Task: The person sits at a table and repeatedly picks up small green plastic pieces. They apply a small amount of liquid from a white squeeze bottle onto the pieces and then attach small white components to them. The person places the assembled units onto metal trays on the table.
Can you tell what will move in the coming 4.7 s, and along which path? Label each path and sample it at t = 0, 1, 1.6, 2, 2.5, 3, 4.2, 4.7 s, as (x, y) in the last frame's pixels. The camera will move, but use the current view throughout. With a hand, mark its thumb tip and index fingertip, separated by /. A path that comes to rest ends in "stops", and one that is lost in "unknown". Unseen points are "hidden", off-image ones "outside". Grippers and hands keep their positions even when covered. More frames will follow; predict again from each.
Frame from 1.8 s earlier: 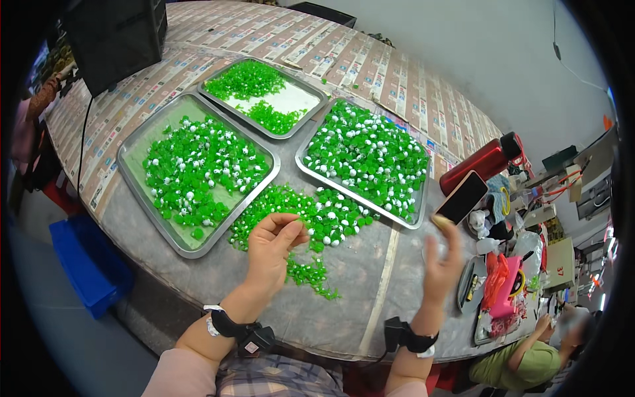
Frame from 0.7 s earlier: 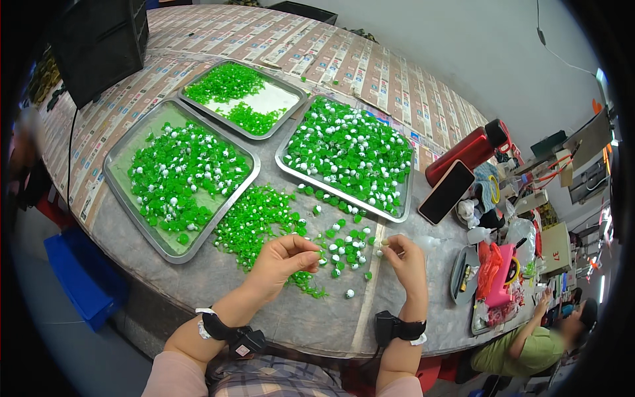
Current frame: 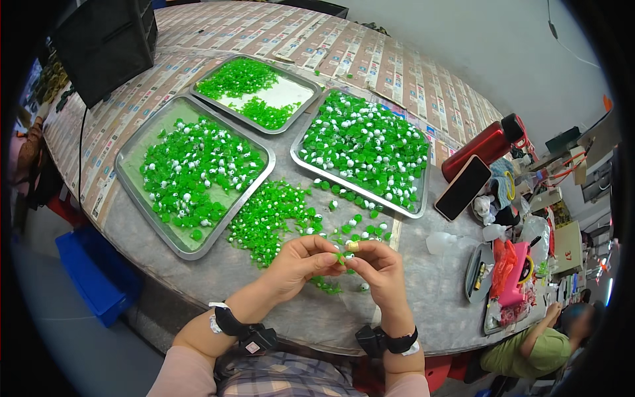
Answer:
white squeeze bottle: (440, 243) (440, 243) (440, 243) (440, 243) (440, 243) (440, 243) (440, 243) (423, 246)
left hand: (333, 256)/(335, 254) (336, 261)/(337, 256) (334, 265)/(332, 261) (255, 206)/(265, 201) (300, 227)/(310, 223) (333, 259)/(343, 257) (329, 262)/(336, 255) (331, 264)/(338, 256)
right hand: (351, 262)/(351, 247) (351, 265)/(353, 250) (351, 263)/(344, 254) (360, 252)/(359, 244) (331, 265)/(335, 259) (345, 267)/(349, 260) (466, 242)/(481, 235) (412, 253)/(416, 232)

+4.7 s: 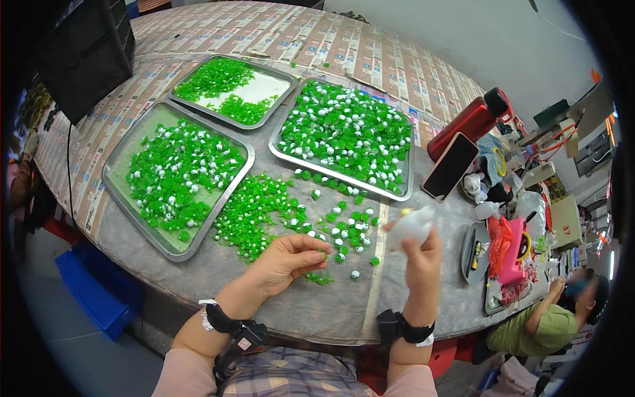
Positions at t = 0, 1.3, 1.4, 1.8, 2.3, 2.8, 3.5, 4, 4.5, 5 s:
white squeeze bottle: (411, 229) (389, 268) (397, 266) (402, 269) (389, 264) (438, 207) (426, 219) stops
white and green bead: (375, 261) (375, 261) (375, 261) (375, 261) (375, 261) (375, 261) (376, 256) (333, 250) stops
right hand: (401, 237)/(404, 215) (375, 275)/(410, 251) (384, 277)/(414, 248) (391, 279)/(417, 251) (374, 277)/(406, 245) (433, 213)/(442, 203) (377, 264)/(380, 249) (339, 255)/(339, 243) (342, 252)/(344, 238) (340, 250)/(336, 239)

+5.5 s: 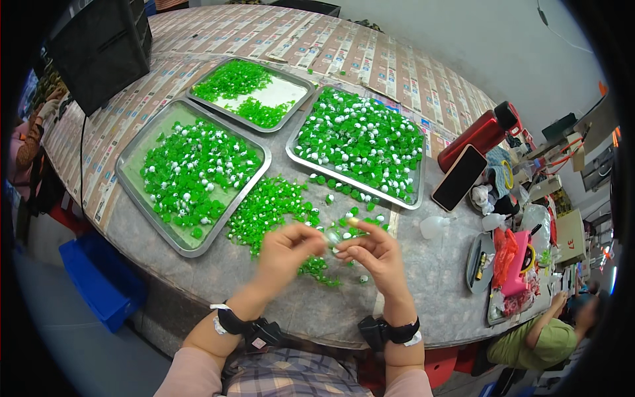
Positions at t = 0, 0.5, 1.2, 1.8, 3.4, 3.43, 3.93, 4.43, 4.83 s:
white squeeze bottle: (434, 227) (434, 227) (440, 226) (446, 225) (413, 268) (412, 269) (401, 265) (445, 221) (435, 226)
small green plastic sprig: hidden hidden (343, 272) (338, 254) (341, 253) (341, 252) (340, 251) (336, 247) (333, 247)
left hand: (316, 239)/(317, 234) (311, 236)/(317, 230) (339, 273)/(341, 264) (331, 253)/(335, 248) (332, 252)/(334, 250) (332, 252)/(334, 249) (331, 253)/(333, 246) (329, 248)/(330, 242) (326, 247)/(327, 243)
right hand: (351, 248)/(346, 242) (344, 282)/(344, 273) (422, 232)/(426, 223) (444, 230)/(441, 221) (413, 277)/(426, 258) (412, 277)/(425, 258) (401, 269)/(420, 252) (438, 224)/(447, 216) (397, 263)/(405, 254)

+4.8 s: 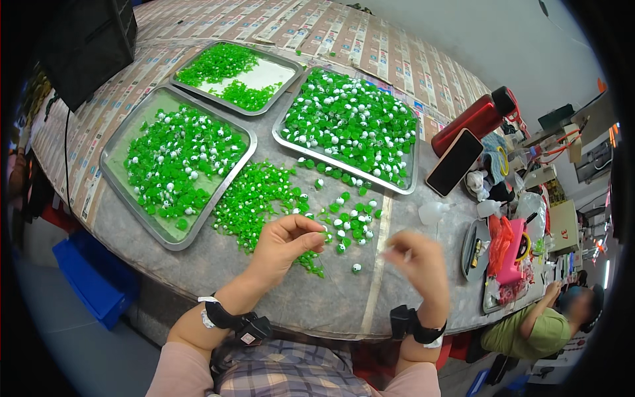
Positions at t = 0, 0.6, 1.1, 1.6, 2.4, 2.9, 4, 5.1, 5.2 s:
white squeeze bottle: (432, 212) (432, 212) (432, 212) (432, 212) (432, 212) (432, 212) (432, 212) (399, 264) (398, 264)
small green plastic sprig: hidden hidden hidden hidden hidden hidden (326, 230) (337, 245) (337, 244)
left hand: (319, 236)/(320, 231) (324, 246)/(328, 241) (322, 242)/(326, 237) (323, 239)/(326, 233) (329, 248)/(326, 241) (225, 182)/(241, 175) (315, 229)/(326, 222) (327, 244)/(329, 242) (327, 244)/(329, 242)
right hand: (394, 252)/(402, 243) (344, 260)/(346, 243) (343, 249)/(343, 232) (347, 247)/(350, 232) (343, 246)/(337, 234) (327, 277)/(333, 269) (448, 209)/(465, 204) (386, 273)/(412, 251) (386, 271)/(411, 249)

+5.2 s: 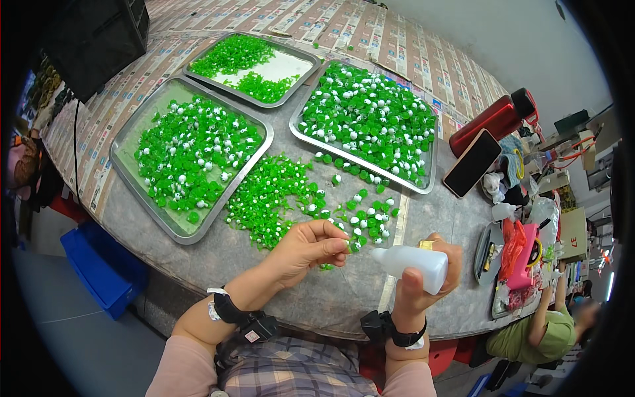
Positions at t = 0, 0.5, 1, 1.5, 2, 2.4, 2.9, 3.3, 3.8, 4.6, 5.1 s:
white squeeze bottle: (414, 266) (421, 262) (420, 264) (462, 209) (446, 211) stops
small green plastic sprig: (351, 243) (350, 242) (348, 239) (343, 234) (341, 233) (346, 237) (345, 242) (348, 237) (348, 245) hidden hidden
white and green bead: hidden hidden hidden hidden hidden (391, 226) (355, 243) (358, 240) (355, 245) hidden hidden
left hand: (341, 242)/(343, 240) (340, 240)/(341, 242) (340, 243)/(342, 235) (336, 236)/(337, 230) (335, 234)/(336, 228) (338, 242)/(341, 236) (336, 240)/(341, 235) (338, 237)/(340, 232) (342, 249)/(343, 240) (237, 178)/(255, 167) (346, 249)/(356, 252)
right hand: (402, 274)/(427, 251) (416, 269)/(432, 248) (411, 272)/(432, 248) (460, 210)/(472, 203) (458, 210)/(467, 202) (392, 236)/(397, 225) (359, 249)/(358, 235) (362, 244)/(366, 231) (359, 247)/(358, 230) (334, 271)/(341, 262) (355, 257)/(361, 249)

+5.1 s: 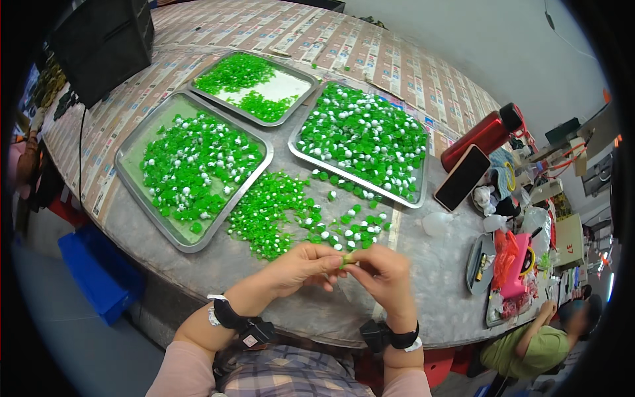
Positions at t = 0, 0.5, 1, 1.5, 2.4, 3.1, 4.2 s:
white squeeze bottle: (437, 223) (437, 223) (449, 253) (406, 281) (405, 272) (411, 276) (436, 227)
small green plastic sprig: (345, 261) (341, 248) (341, 249) (345, 256) (345, 257) (344, 254) (337, 245)
left hand: (339, 258)/(350, 262) (330, 247)/(339, 243) (331, 250)/(339, 243) (335, 255)/(340, 253) (335, 254)/(339, 256) (335, 256)/(337, 249) (332, 249)/(334, 242)
right hand: (348, 266)/(354, 259) (439, 224)/(462, 215) (448, 269)/(466, 241) (384, 297)/(421, 265) (390, 284)/(424, 259) (401, 284)/(428, 259) (371, 257)/(373, 242)

